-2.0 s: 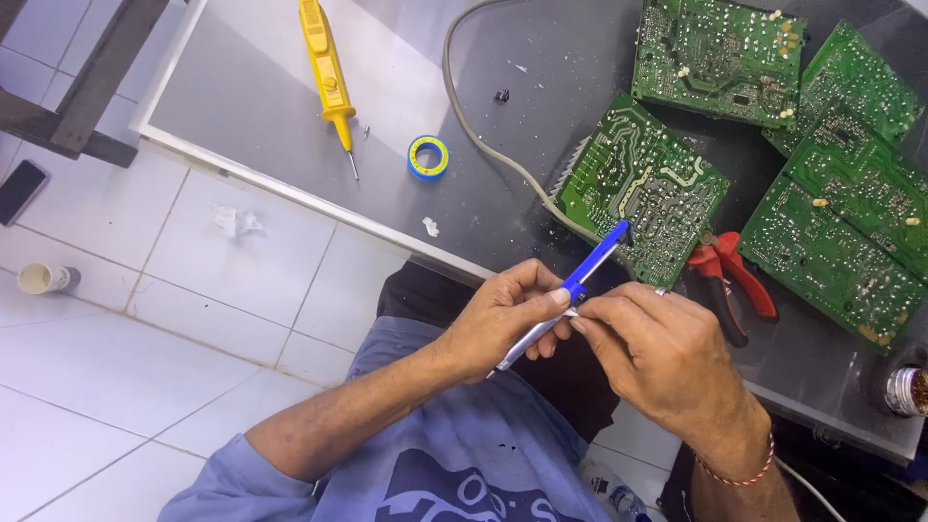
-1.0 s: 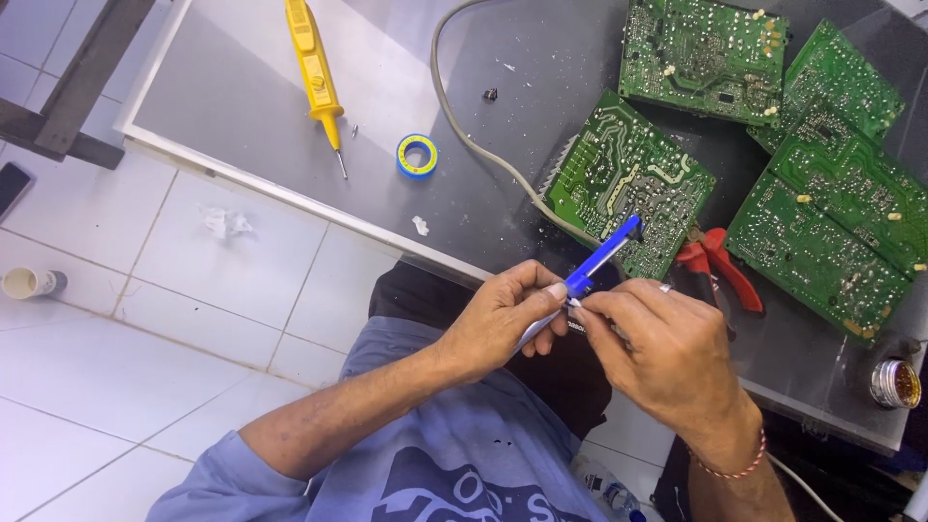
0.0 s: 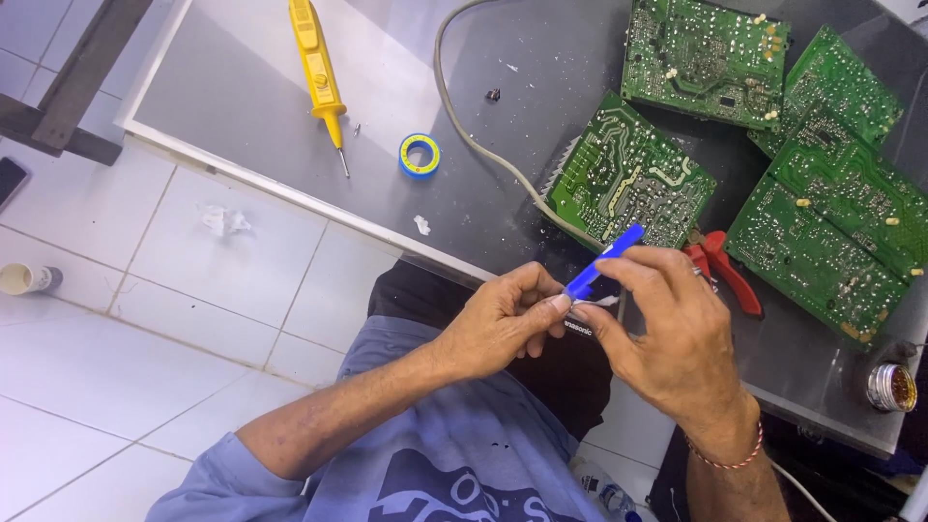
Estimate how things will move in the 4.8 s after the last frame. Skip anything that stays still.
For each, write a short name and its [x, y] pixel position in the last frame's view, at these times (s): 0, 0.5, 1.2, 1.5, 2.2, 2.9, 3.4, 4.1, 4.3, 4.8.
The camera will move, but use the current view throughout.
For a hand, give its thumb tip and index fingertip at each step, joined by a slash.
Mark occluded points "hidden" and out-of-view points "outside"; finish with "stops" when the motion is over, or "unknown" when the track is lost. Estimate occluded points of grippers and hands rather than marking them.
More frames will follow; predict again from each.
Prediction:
blue and silver desoldering pump: [574, 290] [580, 298] [583, 298] [582, 300] [582, 311] [625, 331] [619, 340] [604, 327] stops
left hand: [567, 302]/[566, 309] [571, 304]/[569, 318] [571, 302]/[580, 310] [570, 307]/[576, 312] [574, 306]/[578, 329] [625, 318]/[612, 349] [617, 321]/[620, 325] [587, 346]/[592, 314] [586, 352]/[583, 329] [589, 358]/[578, 319]
right hand: [579, 304]/[603, 262] [575, 309]/[598, 278] [581, 312]/[627, 279] [577, 314]/[625, 281] [579, 325]/[622, 293] [615, 351]/[664, 267] [613, 356]/[645, 316] [602, 337]/[629, 313] [601, 341]/[631, 317] [593, 342]/[623, 323]

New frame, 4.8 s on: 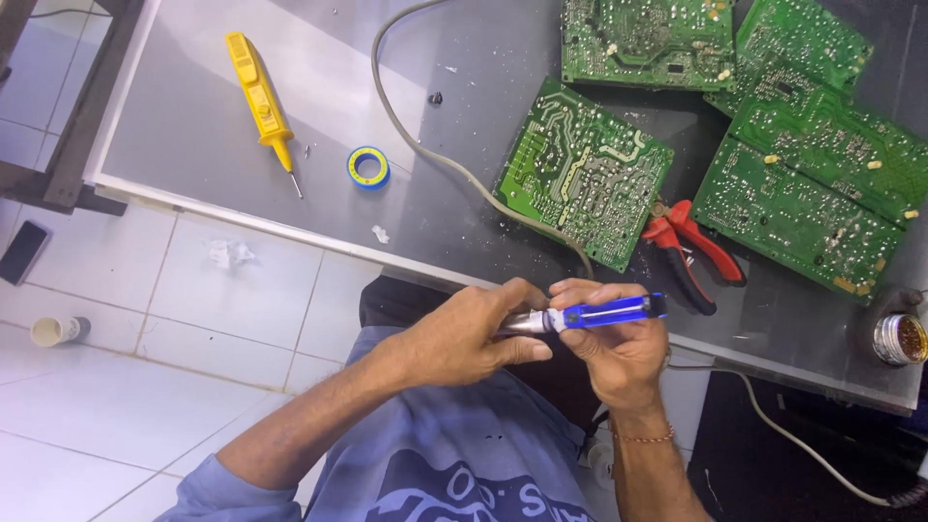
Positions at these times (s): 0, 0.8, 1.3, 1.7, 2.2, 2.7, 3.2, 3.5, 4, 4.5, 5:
blue and silver desoldering pump: [567, 318] [570, 311] [569, 296] [562, 289] stops
left hand: [553, 345]/[544, 307] [555, 307]/[555, 304] [557, 300]/[567, 292] [552, 293]/[562, 286] [548, 294]/[559, 285] [552, 294]/[560, 285] [552, 297]/[558, 283] [551, 297]/[555, 285] [553, 298]/[555, 286] [549, 302]/[554, 294] [548, 301]/[551, 295]
right hand: [559, 328]/[587, 306] [562, 326]/[592, 296] [559, 317]/[598, 274] [569, 313]/[586, 291] [580, 308]/[606, 283] [567, 310]/[603, 273] [564, 308]/[610, 266] [565, 313]/[615, 268] [580, 310]/[612, 263] [573, 308]/[638, 273] [563, 298]/[632, 273]

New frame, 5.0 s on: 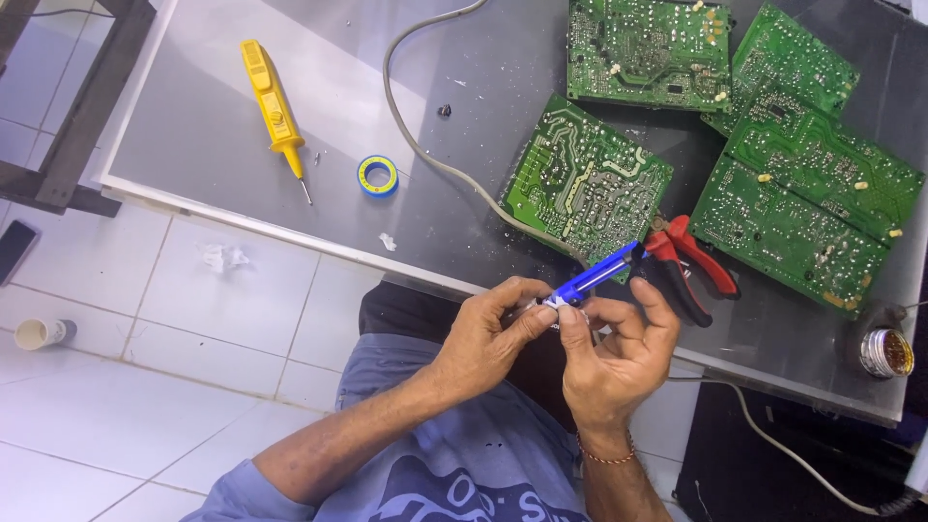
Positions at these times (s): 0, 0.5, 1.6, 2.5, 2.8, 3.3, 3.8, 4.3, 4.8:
blue and silver desoldering pump: [566, 294] [569, 303] [571, 332] [573, 330] [575, 329] [577, 332] [571, 332] [570, 322] [576, 325]
strip of white thread seal tape: [558, 304] [554, 307] [560, 336] [566, 331] [569, 331] [574, 332] [564, 332] [566, 323] [572, 324]
left hand: [554, 311]/[555, 304] [560, 317]/[563, 305] [561, 324]/[558, 347] [555, 312]/[547, 361] [550, 363]/[552, 363] [563, 349]/[553, 347] [561, 346]/[544, 352] [553, 339]/[543, 337] [551, 342]/[553, 319]
right hand: [567, 308]/[635, 284] [560, 316]/[602, 284] [568, 357]/[692, 254] [572, 340]/[613, 308] [577, 339]/[616, 297] [581, 337]/[621, 310] [569, 339]/[604, 317] [574, 333]/[617, 291] [575, 338]/[605, 314]

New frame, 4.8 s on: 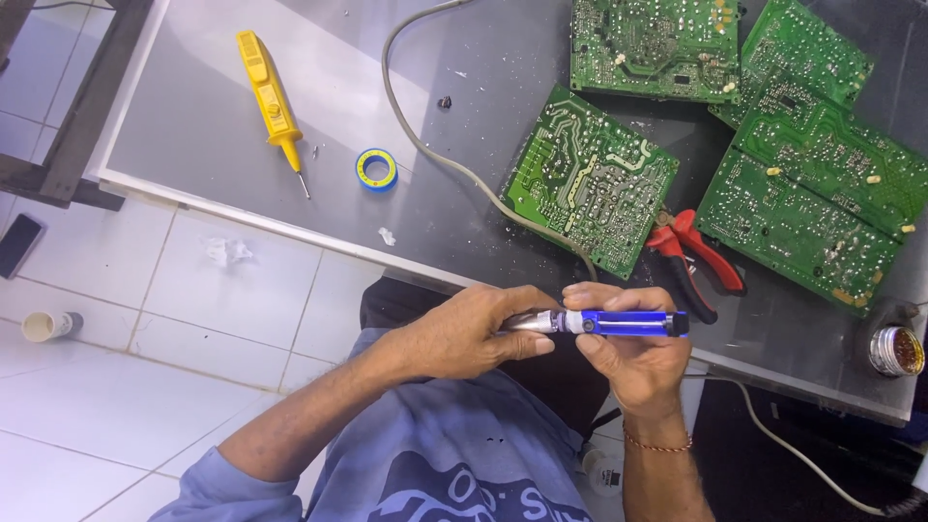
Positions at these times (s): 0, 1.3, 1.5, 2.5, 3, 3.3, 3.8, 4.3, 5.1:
blue and silver desoldering pump: [577, 322] [558, 299] [560, 298] [518, 250] [538, 286] [547, 289] [544, 308] [547, 324] [559, 330]
strip of white thread seal tape: [573, 320] [574, 309] [607, 324] [540, 294] hidden hidden hidden [525, 283] [525, 283]
left hand: [552, 339]/[554, 315] [547, 318]/[547, 288] [551, 314]/[548, 287] [513, 267]/[513, 243] [532, 298]/[536, 275] [538, 306]/[541, 285] [535, 327]/[542, 304] [544, 351]/[556, 323] [555, 351]/[559, 326]
right hand: [576, 335]/[606, 311] [582, 305]/[586, 311] [611, 319]/[615, 320] [554, 297]/[546, 301] [591, 310]/[646, 230] [600, 317]/[630, 245] [571, 323]/[577, 297] [571, 333]/[571, 306] [572, 341]/[579, 313]

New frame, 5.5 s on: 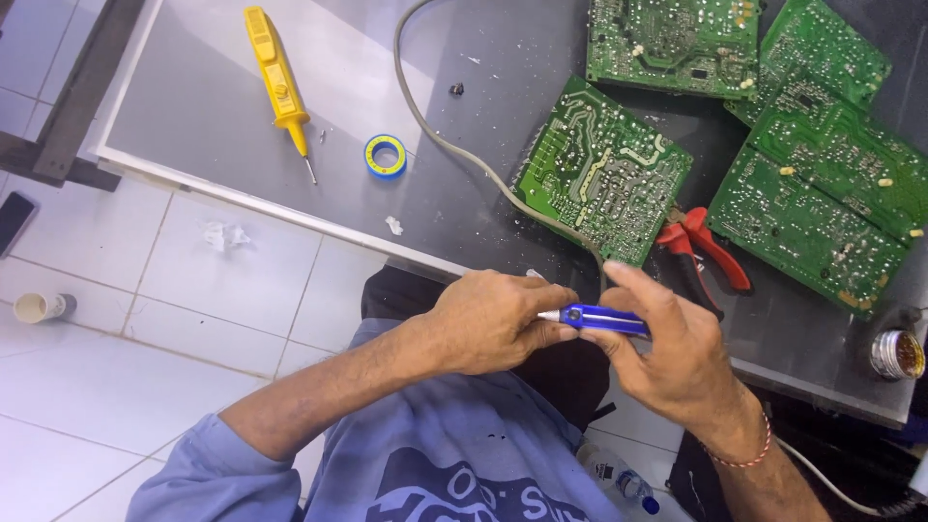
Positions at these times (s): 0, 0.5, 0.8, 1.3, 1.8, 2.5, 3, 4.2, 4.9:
blue and silver desoldering pump: [567, 315] [577, 287] [573, 286] [570, 279] [577, 273] [567, 280] [555, 281] [560, 313] [559, 328]
left hand: [572, 332]/[568, 307] [581, 303]/[579, 271] [572, 298]/[573, 272] [564, 293]/[567, 265] [567, 291]/[570, 259] [561, 292]/[555, 261] [558, 294]/[549, 274] [554, 322]/[537, 301] [563, 355]/[539, 316]
right hand: [582, 328]/[612, 265] [575, 303]/[651, 244] [571, 295]/[678, 239] [571, 287]/[656, 256] [579, 279]/[634, 249] [576, 281]/[692, 239] [586, 296]/[631, 245] [579, 302]/[572, 329] [570, 342]/[574, 323]

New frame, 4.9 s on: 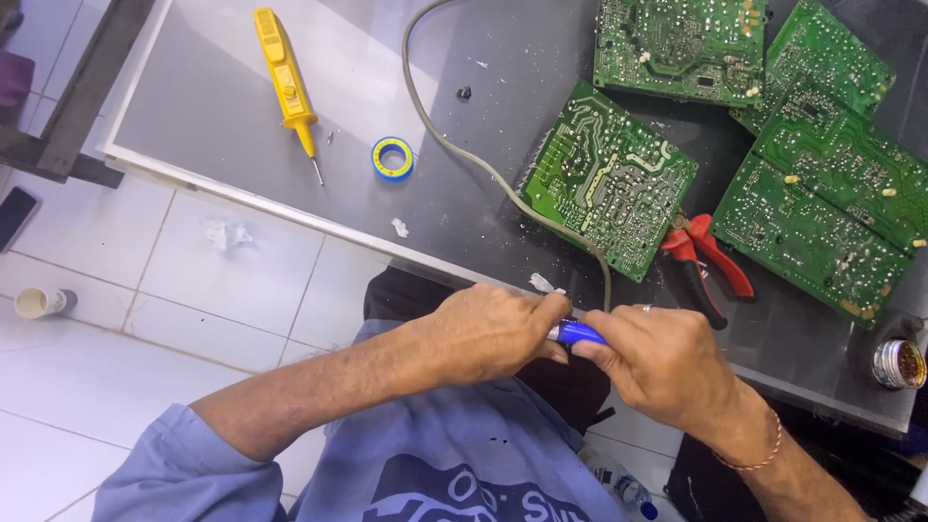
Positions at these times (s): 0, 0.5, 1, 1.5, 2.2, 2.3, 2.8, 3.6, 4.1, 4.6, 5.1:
blue and silver desoldering pump: [567, 332] [566, 332] [566, 330] [565, 333] [568, 348] [566, 347] [564, 353] [563, 356] [565, 349] [571, 347] [574, 349]
left hand: [570, 359]/[547, 320] [563, 352]/[542, 321] [551, 348]/[531, 326] [552, 350]/[560, 319] [549, 356]/[550, 330] [547, 353]/[557, 324] [554, 362]/[539, 338] [552, 370]/[544, 339] [552, 363]/[539, 335] [553, 363]/[538, 336] [559, 365]/[544, 344]
right hand: [578, 346]/[583, 327] [584, 343]/[581, 315] [586, 331]/[586, 311] [585, 347]/[582, 308] [584, 349]/[588, 355] [578, 334]/[564, 348] [570, 363]/[571, 379] [572, 349]/[563, 365] [574, 358]/[570, 377] [584, 356]/[576, 349] [593, 367]/[595, 335]

